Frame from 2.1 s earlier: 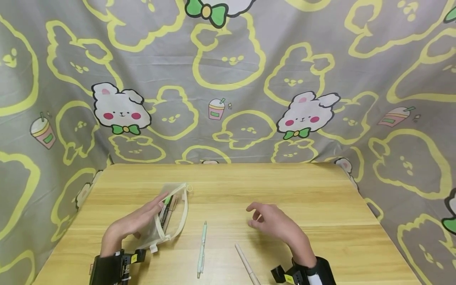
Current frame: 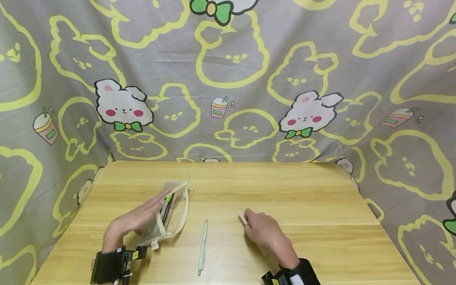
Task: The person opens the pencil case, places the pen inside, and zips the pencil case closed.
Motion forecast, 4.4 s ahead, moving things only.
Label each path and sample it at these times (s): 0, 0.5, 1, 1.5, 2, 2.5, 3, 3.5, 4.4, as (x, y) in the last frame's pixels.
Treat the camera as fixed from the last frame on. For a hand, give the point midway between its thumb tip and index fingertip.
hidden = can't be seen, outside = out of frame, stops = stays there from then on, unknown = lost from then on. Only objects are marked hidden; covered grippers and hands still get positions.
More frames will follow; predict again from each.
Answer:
white pen: (249, 230) (244, 231) (236, 233) (223, 226) (202, 215) (179, 210) hidden hidden hidden
right hand: (250, 227) (244, 228) (235, 224) (222, 215) (203, 209) (182, 202) (173, 202) (198, 225) (212, 249)

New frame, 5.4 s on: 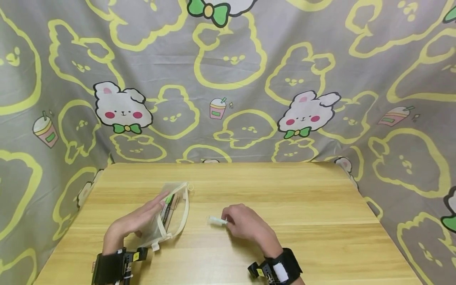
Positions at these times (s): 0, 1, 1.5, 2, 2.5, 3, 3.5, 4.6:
mint green pen: (223, 222) (227, 215) (220, 214) (206, 212) (190, 213) (178, 213) (171, 213) hidden
left hand: (170, 197) (170, 196) (169, 196) (170, 195) (170, 196) (173, 197) (173, 197) (178, 187)
right hand: (228, 224) (228, 213) (222, 212) (209, 209) (192, 208) (182, 206) (180, 208) (204, 188)

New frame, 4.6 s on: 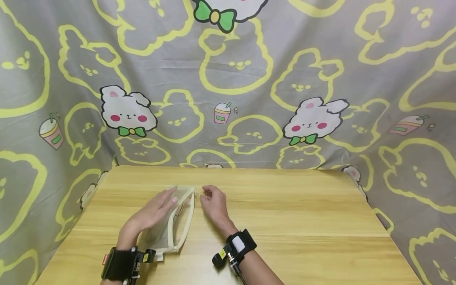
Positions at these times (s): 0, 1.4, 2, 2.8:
left hand: (181, 192) (190, 195) (190, 196) unknown
right hand: (207, 193) (197, 196) (196, 204) unknown

